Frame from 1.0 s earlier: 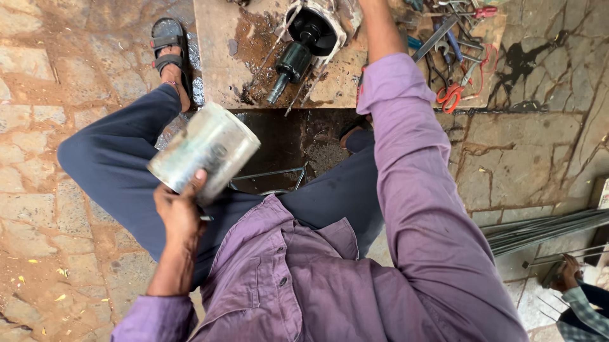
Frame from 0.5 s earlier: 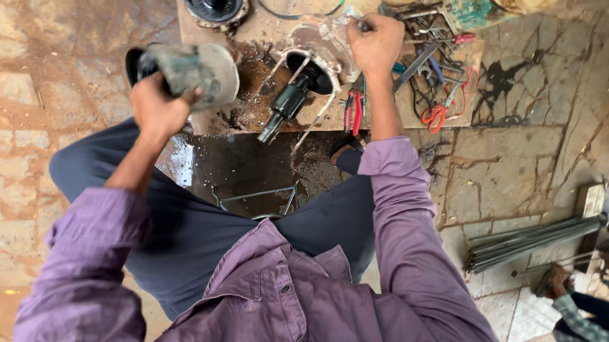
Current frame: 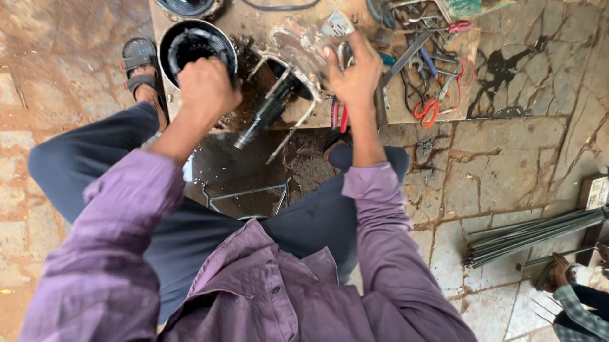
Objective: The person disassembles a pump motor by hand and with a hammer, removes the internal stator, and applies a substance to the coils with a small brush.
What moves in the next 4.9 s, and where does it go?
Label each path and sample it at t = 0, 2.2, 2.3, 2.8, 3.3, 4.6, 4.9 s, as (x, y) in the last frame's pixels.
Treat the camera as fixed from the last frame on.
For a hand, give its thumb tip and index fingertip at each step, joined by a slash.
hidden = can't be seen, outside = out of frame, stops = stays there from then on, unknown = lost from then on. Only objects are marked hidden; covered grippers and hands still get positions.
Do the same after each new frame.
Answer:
cylindrical metal stator housing with coils: (199, 57) (191, 94) stops
pump body with rotor shaft and long bolts: (295, 66) outside outside outside outside outside outside
round black motor end cap: (188, 5) (188, 5) (188, 5) (188, 5) (188, 5) (162, 3) (170, 4)
left hand: (239, 90)/(213, 70) (16, 280)/outside (39, 285)/(29, 280) (43, 204)/(41, 206) (27, 150)/(32, 158) (141, 48)/(119, 17) (161, 54)/(144, 8)
right hand: (332, 49)/(337, 46) outside outside outside outside (280, 105)/(291, 98) (274, 103)/(288, 102)

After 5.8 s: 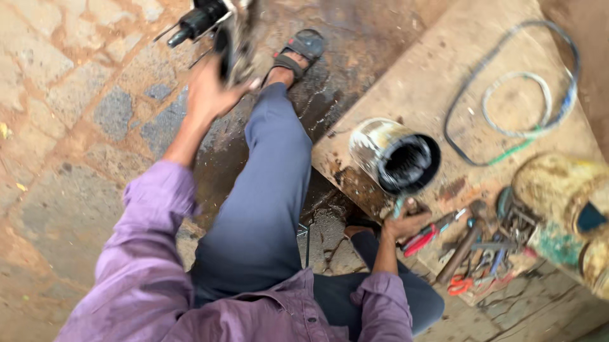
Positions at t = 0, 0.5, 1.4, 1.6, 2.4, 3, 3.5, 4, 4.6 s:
cylindrical metal stator housing with coils: (394, 157) (394, 157) (394, 157) (394, 157) (423, 141) (418, 150) (415, 174) (405, 173) (410, 191)
round black motor end cap: (233, 49) (180, 70) (218, 53) stops
left hand: (257, 85)/(229, 62) (202, 82)/(165, 62) (310, 66)/(298, 37) unknown
right hand: (413, 197)/(420, 205) (408, 188)/(415, 197) (407, 204)/(411, 201) (390, 230)/(382, 228) (391, 176)/(422, 163) (453, 166)/(447, 174) (455, 196)/(441, 191) (451, 199)/(442, 194) (452, 205)/(441, 196)

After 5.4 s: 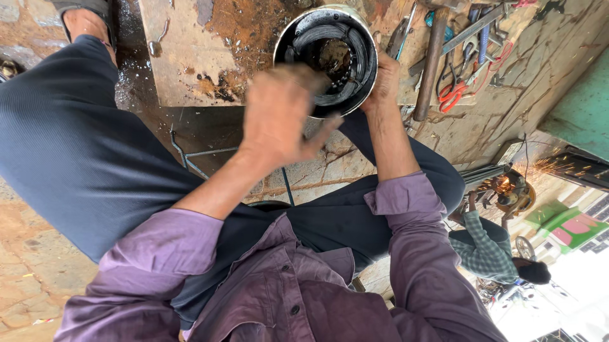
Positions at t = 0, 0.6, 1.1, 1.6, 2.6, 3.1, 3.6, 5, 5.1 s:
cylindrical metal stator housing with coils: (326, 59) (336, 51) (331, 41) (306, 34) (305, 35) (312, 39) (326, 41) (330, 27) (328, 30)
left hand: (325, 107)/(302, 74) (337, 110)/(338, 86) (311, 26)/outside (264, 1)/outside (264, 16)/outside (274, 56)/outside (293, 56)/(290, 4) unknown
right hand: (370, 47)/(358, 39) (380, 49)/(362, 42) (380, 42)/(367, 35) (375, 29)/(353, 37) (378, 25)/(359, 24) (383, 30)/(365, 25) (380, 28)/(363, 23) (377, 22)/(365, 22) (378, 17)/(365, 14)

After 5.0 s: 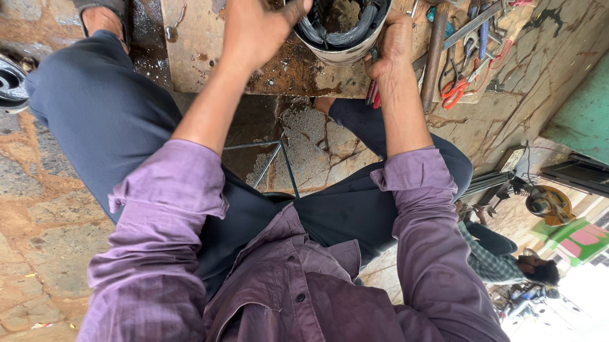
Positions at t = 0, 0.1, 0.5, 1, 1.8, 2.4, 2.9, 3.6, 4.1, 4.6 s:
cylindrical metal stator housing with coils: (338, 21) (338, 19) (330, 13) (340, 8) outside outside outside outside outside outside
right hand: (382, 13)/(371, 14) (383, 8)/(371, 7) outside outside/(387, 5) (349, 7)/outside outside outside (313, 60)/(315, 30) (313, 50)/(312, 35) (313, 36)/(316, 18)

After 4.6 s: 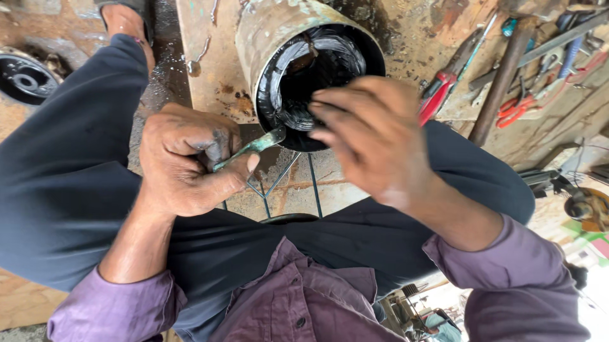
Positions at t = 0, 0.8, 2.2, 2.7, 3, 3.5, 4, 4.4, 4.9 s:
cylindrical metal stator housing with coils: (312, 71) (303, 95) (295, 107) (309, 82) (318, 85) (315, 52) (328, 49) stops
left hand: (254, 155)/(205, 169) (260, 143)/(206, 164) (209, 87)/(233, 82) (235, 76)/(231, 39) (297, 143)/(264, 62) (301, 129)/(287, 70) (330, 145)/(321, 107) (325, 143)/(331, 113) (318, 141)/(329, 117)
right hand: (316, 135)/(320, 115) (363, 91)/(390, 71) (362, 47)/(375, 67) (396, 9)/(403, 30) unknown

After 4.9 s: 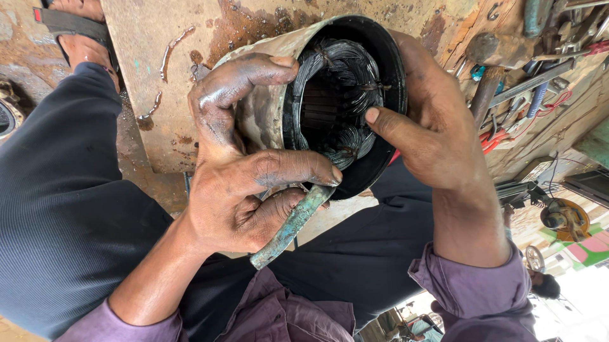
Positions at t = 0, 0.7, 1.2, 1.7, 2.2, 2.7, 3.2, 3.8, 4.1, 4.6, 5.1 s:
cylindrical metal stator housing with coils: (319, 105) (316, 116) (313, 123) (309, 122) (310, 123) (313, 129) (274, 108) (204, 118) (203, 131) (196, 145) (201, 152)
left hand: (315, 199)/(327, 180) (315, 205)/(321, 189) (313, 217)/(316, 200) (303, 216)/(308, 200) (309, 219)/(314, 202) (301, 213)/(315, 202) (220, 192)/(198, 132) (89, 185)/(102, 129) (57, 163)/(103, 151) (26, 151)/(110, 173) (35, 144)/(109, 183)
right hand: (366, 114)/(365, 36) (347, 99)/(362, 47) (348, 97)/(360, 57) (345, 93)/(358, 60) (342, 94)/(355, 70) (348, 100)/(359, 67) (365, 114)/(354, 52) (274, 198)/(312, 84) (262, 207)/(293, 118) (250, 215)/(271, 141) (251, 213)/(269, 153)

